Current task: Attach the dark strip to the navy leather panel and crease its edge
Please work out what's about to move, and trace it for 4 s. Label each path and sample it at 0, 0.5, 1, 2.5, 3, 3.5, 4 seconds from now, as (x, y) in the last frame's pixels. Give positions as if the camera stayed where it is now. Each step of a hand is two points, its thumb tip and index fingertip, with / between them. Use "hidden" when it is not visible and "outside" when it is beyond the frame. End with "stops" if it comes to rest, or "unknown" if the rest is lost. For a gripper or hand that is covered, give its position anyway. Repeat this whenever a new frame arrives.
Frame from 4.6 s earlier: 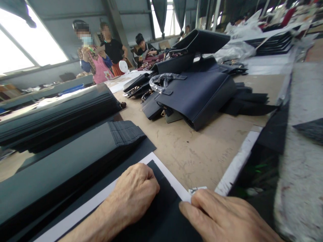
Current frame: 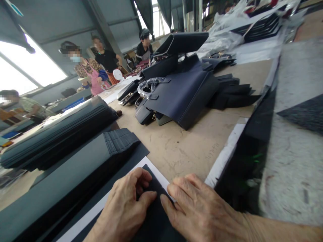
long dark strip: (150, 216) (144, 214) (147, 213) (146, 215) (147, 215) (142, 226) (149, 223)
left hand: (152, 189)/(150, 182) (152, 187)/(148, 191) (154, 185)/(151, 191) (155, 185)/(149, 188) (154, 183)/(149, 188) stops
right hand: (179, 212)/(162, 203) (175, 217)/(169, 207) (174, 219)/(170, 207) (181, 205)/(166, 208) (181, 206)/(168, 209) (177, 202)/(159, 194) (177, 201)/(161, 196)

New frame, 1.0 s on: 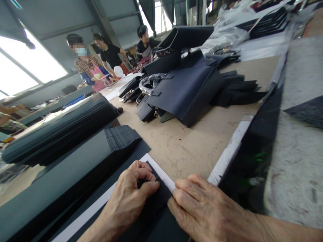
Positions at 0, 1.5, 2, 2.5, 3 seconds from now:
long dark strip: (148, 209) (147, 211) (148, 211) (143, 221) (149, 219)
right hand: (177, 216)/(172, 204) (184, 202)/(168, 205) (184, 203)/(170, 206) (180, 198)/(162, 190) (180, 198)/(163, 192)

